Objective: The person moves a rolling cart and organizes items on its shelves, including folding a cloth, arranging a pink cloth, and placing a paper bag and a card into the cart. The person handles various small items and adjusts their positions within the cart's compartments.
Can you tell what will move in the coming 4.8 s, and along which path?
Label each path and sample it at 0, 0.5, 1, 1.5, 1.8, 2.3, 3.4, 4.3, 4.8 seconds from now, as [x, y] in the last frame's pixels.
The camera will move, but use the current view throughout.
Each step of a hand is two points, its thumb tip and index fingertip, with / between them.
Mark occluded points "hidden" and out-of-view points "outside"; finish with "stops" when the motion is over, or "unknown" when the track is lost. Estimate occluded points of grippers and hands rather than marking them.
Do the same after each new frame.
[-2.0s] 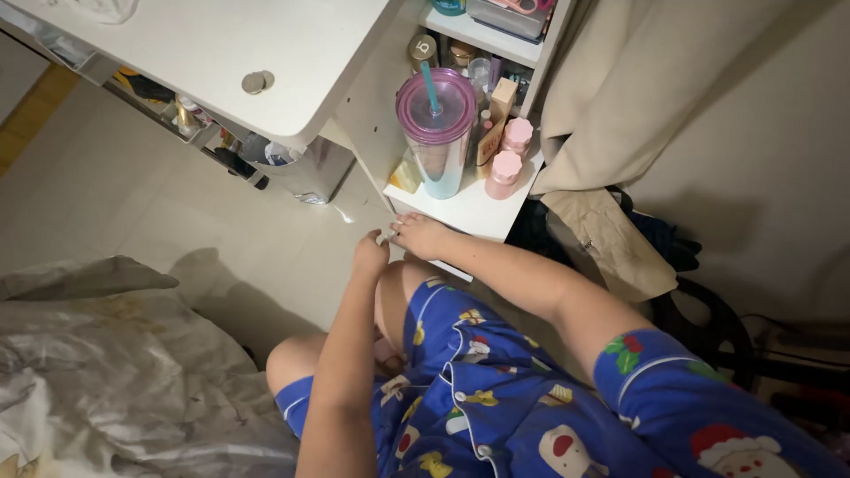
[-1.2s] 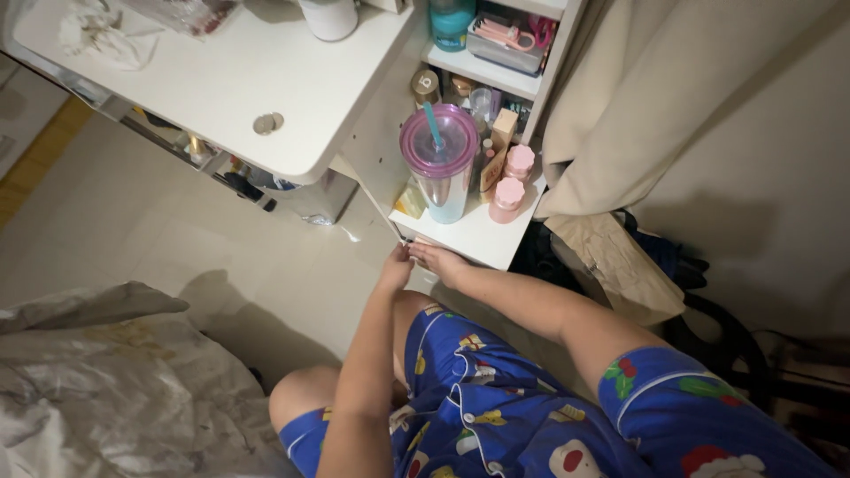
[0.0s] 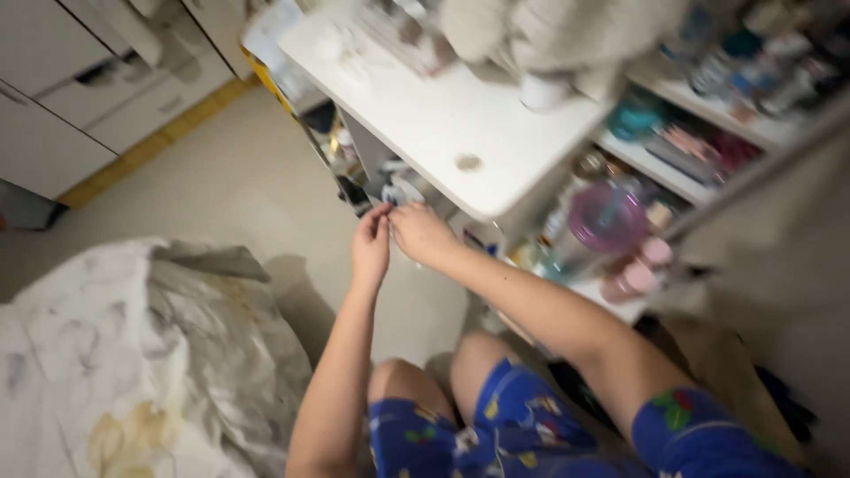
crumpled white tissue: [356, 56] [356, 56] [356, 56] [385, 84] [405, 104] [444, 143] outside outside outside
left hand: [384, 218]/[386, 206] [469, 229]/[473, 216] [430, 324]/[435, 312] [407, 315]/[411, 305] [415, 282]/[424, 277] [439, 183]/[438, 172] outside outside outside
right hand: [396, 230]/[393, 221] [495, 216]/[482, 200] [508, 165]/[490, 141] [472, 206]/[461, 179] [471, 233]/[456, 216] [442, 131]/[434, 124] outside outside outside

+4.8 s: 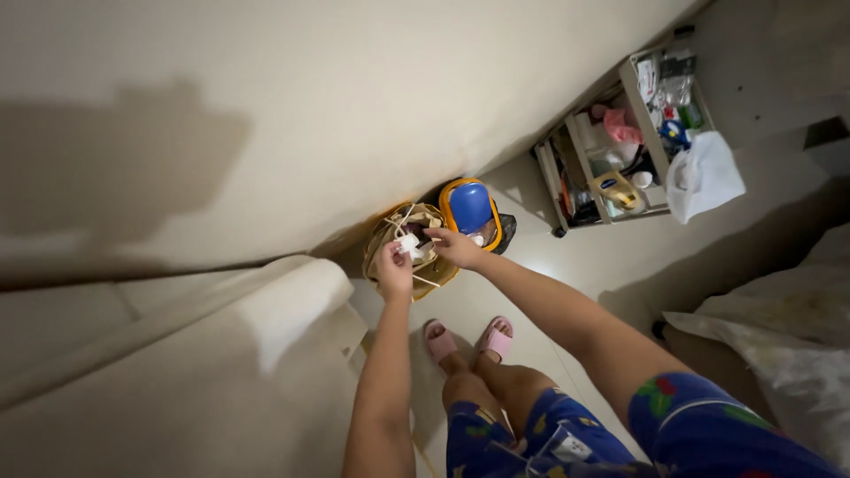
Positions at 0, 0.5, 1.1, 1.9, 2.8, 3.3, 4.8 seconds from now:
crumpled white tissue: [408, 244] [421, 226] [421, 226] hidden hidden hidden hidden
white tiered rolling cart: [631, 146] [631, 146] [631, 146] [631, 146] [636, 253] [612, 273] [520, 286]
pale blue panda-print cloth: [704, 177] [704, 177] [704, 177] [690, 306] [673, 294] [716, 328] [720, 336]
left hand: [409, 253]/[399, 244] [414, 251]/[415, 237] [524, 296]/[529, 289] [671, 308]/[684, 283] [663, 270]/[665, 261] [696, 312]/[702, 297] [736, 314]/[721, 295]
right hand: [434, 248]/[426, 231] [464, 255]/[455, 235] [556, 311]/[553, 286] [666, 374]/[680, 343] [689, 371]/[699, 334] [704, 397]/[701, 362] [789, 353]/[789, 325]

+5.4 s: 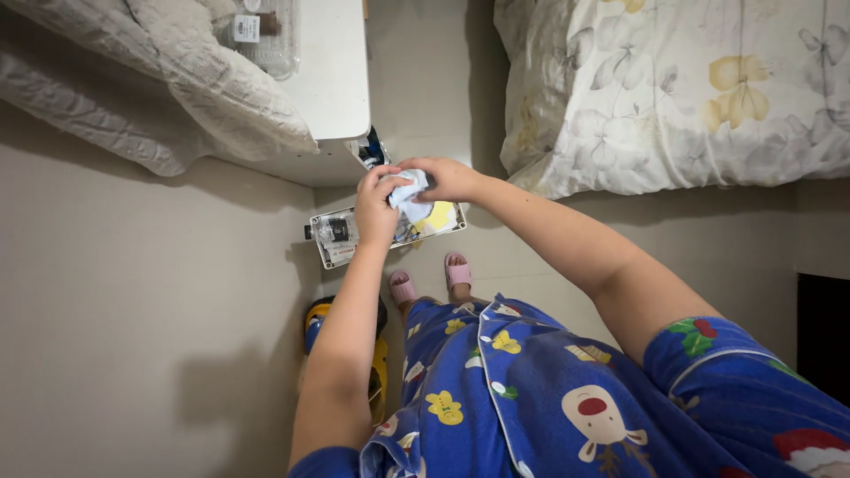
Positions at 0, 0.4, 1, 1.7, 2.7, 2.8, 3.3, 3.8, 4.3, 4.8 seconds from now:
white tiered rolling cart: [385, 230] [385, 230] [385, 230] [385, 230] [385, 230] [385, 230] [385, 230] [386, 225] [382, 216] [382, 210]
pale blue panda-print cloth: [410, 194] [417, 195] [428, 186] [429, 172] [428, 172] [431, 178] [424, 173] [428, 174] [427, 171] [418, 170]
left hand: [402, 198]/[409, 183] [420, 222]/[408, 161] [429, 203]/[417, 178] [434, 207]/[401, 149] [423, 194]/[425, 169] [430, 188]/[425, 158] [434, 213]/[424, 168] [416, 203]/[429, 166] [437, 210]/[417, 163] [432, 200]/[412, 165]
right hand: [416, 202]/[398, 170] [429, 186]/[419, 182] [440, 182]/[425, 178] [440, 182]/[442, 166] [435, 193]/[444, 167] [435, 187]/[442, 169] [436, 175]/[442, 153] [455, 196]/[444, 176] [453, 205]/[438, 171] [450, 198]/[432, 172]

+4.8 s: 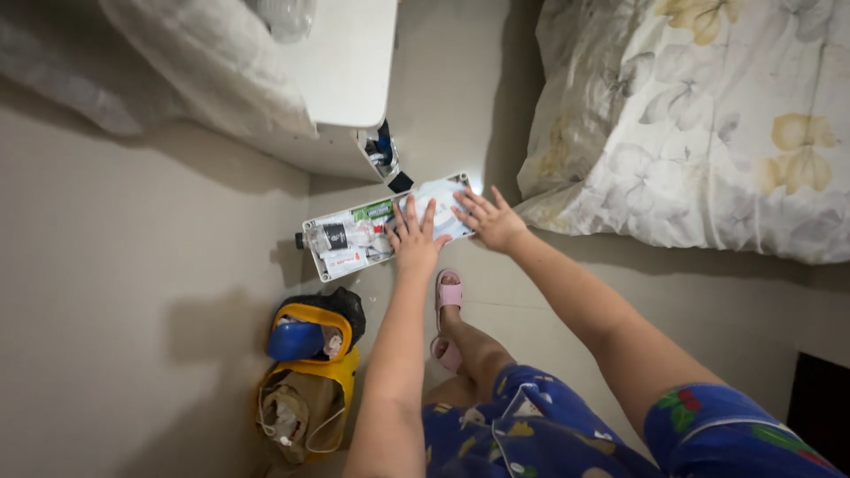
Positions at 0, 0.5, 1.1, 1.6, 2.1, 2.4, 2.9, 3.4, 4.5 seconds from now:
white tiered rolling cart: [390, 227] [380, 209] [361, 218] [349, 236] [359, 254] [355, 238] [340, 237] [320, 261] [302, 206]
pale blue panda-print cloth: [438, 210] [422, 192] [409, 207] [400, 253] stops
gold lotion tube: hidden hidden hidden [401, 262] [403, 245] [407, 249] [409, 239] [402, 249] [402, 249]
left hand: [450, 238]/[432, 200] [433, 217]/[416, 185] [417, 225]/[400, 196] [371, 266]/[355, 267] [404, 264]/[399, 269] [401, 262]/[396, 267] [402, 241]/[387, 232] [377, 268]/[354, 272] [352, 241]/[325, 233]
right hand: [469, 238]/[452, 208] [453, 217]/[437, 188] [431, 229]/[426, 206] [422, 244]/[435, 232] [433, 251]/[443, 230] [430, 260]/[441, 253] [420, 232]/[418, 223] [408, 243]/[403, 239] [401, 267]/[390, 254]

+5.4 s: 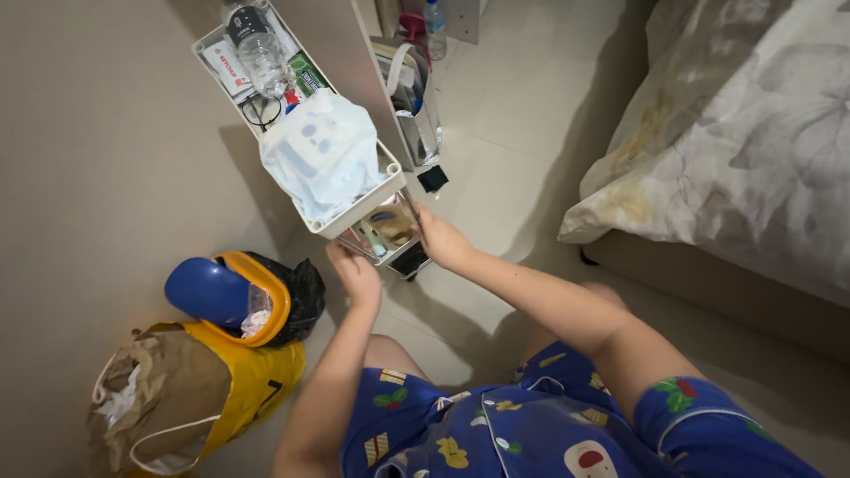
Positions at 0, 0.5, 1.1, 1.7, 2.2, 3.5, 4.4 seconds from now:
white tiered rolling cart: [312, 139] [282, 150] [264, 163] [259, 169] [255, 183] stops
gold lotion tube: [386, 220] [386, 220] [386, 220] [300, 261] [284, 282] stops
left hand: [355, 247]/[339, 230] [288, 262]/[291, 254] [323, 272]/[259, 259] [331, 276]/[304, 261] [316, 294]/[278, 265] [321, 292]/[288, 275] [323, 294]/[287, 276]
right hand: [414, 225]/[417, 202] [361, 247]/[359, 236] [348, 239]/[341, 216] [334, 251]/[311, 223] [342, 225]/[318, 212] [337, 233]/[324, 233] [333, 242]/[325, 236]

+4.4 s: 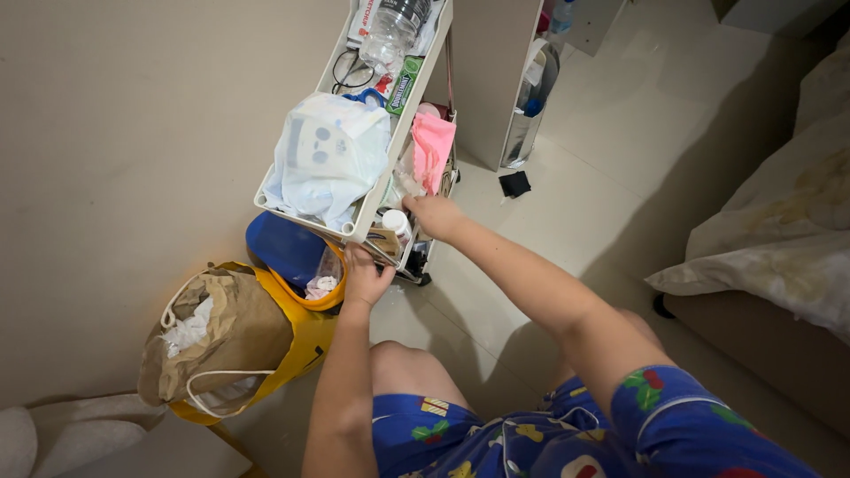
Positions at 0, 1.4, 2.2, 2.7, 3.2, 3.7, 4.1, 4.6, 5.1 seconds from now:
white tiered rolling cart: [365, 139] [364, 135] [364, 140] [365, 142] [367, 139] [378, 146] [392, 159] [397, 149] [397, 149]
pink cloth: [432, 149] [432, 149] [432, 149] [432, 149] [431, 154] [447, 170] [459, 188] [472, 168] [472, 168]
left hand: [391, 262]/[364, 235] [378, 256]/[354, 237] [379, 260]/[361, 242] [383, 261]/[367, 242] [377, 263]/[365, 241] [374, 271]/[370, 261] [367, 268]/[360, 260] [400, 296]/[392, 296] [447, 256]/[437, 225]
right hand: [416, 215]/[410, 207] [398, 143]/[390, 132] [384, 145]/[383, 133] [372, 149]/[368, 129] [444, 167]/[423, 154] [456, 188]/[441, 175] [463, 216]/[453, 192] [428, 216]/[424, 200] [419, 209]/[425, 195]

